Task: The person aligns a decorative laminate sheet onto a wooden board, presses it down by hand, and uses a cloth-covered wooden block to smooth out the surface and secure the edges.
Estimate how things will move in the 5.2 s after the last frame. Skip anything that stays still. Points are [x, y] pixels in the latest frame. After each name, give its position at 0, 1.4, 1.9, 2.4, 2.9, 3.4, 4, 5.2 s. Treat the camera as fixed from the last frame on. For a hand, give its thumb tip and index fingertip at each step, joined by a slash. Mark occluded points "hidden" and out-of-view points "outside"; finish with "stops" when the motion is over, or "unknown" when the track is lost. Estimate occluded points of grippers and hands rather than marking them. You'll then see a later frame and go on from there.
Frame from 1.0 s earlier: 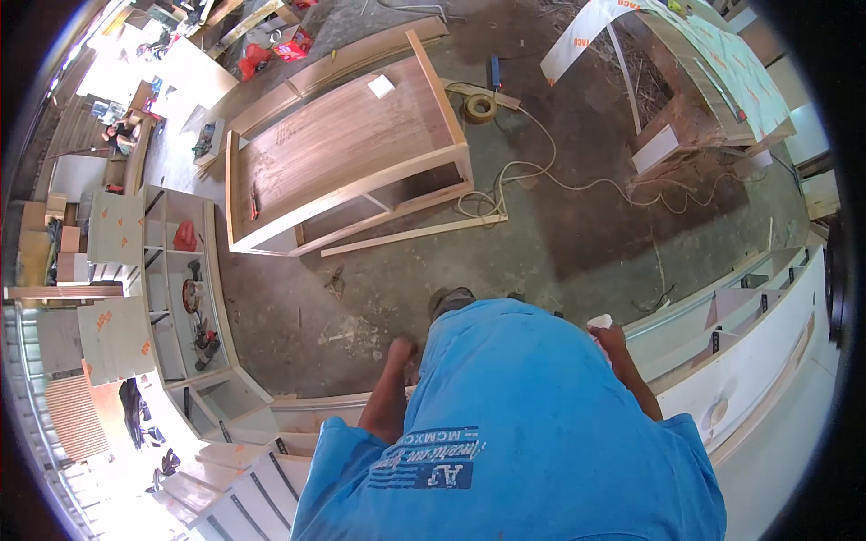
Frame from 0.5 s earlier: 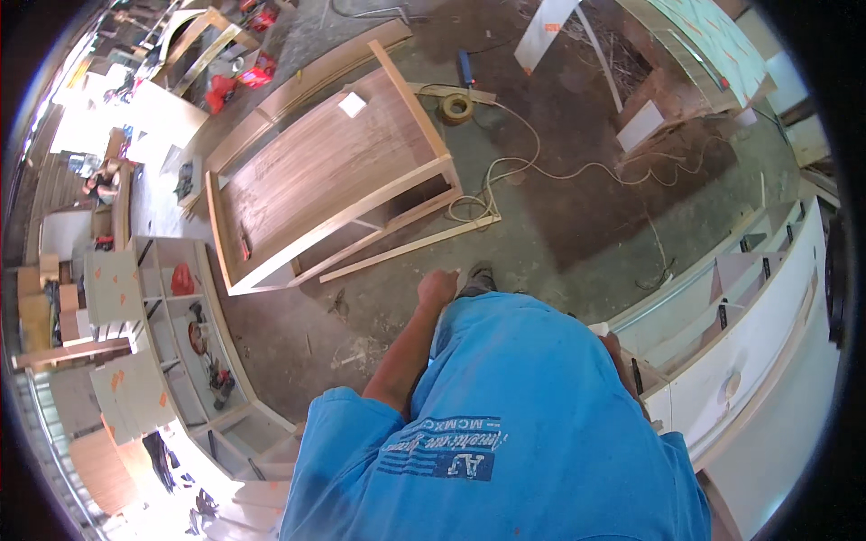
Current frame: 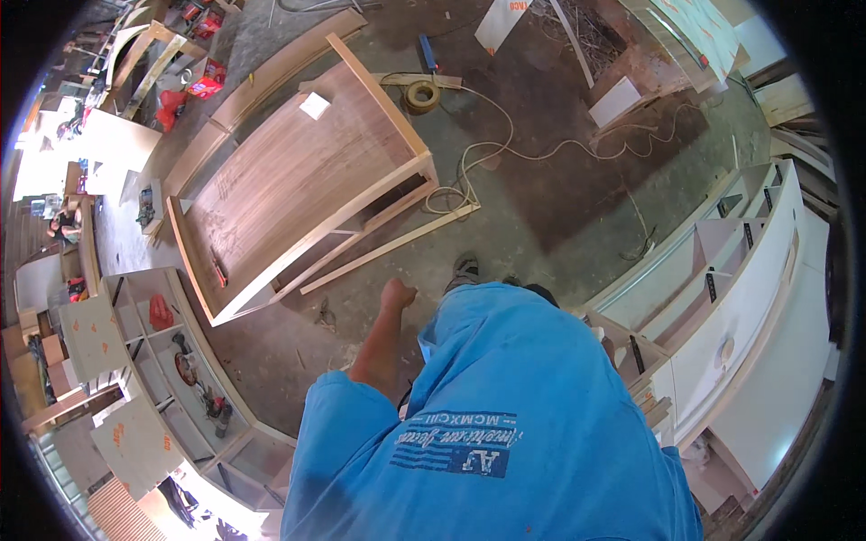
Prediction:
white cloth-covered wooden block: hidden [585, 354] [633, 277] [660, 186] [680, 89] [681, 47] [681, 47] hidden
left hand: [412, 288]/[403, 293] [439, 235]/[437, 235] [502, 206]/[497, 211] [525, 178]/[519, 186] [542, 122]/[532, 130] [570, 218]/[569, 225] [592, 197]/[594, 211] [538, 324]/[546, 327]
right hand: [582, 332]/[592, 335] [573, 352]/[578, 353] [642, 274]/[650, 282] [682, 160]/[678, 162] [692, 63]/[685, 64] [696, 21]/[702, 31] unknown

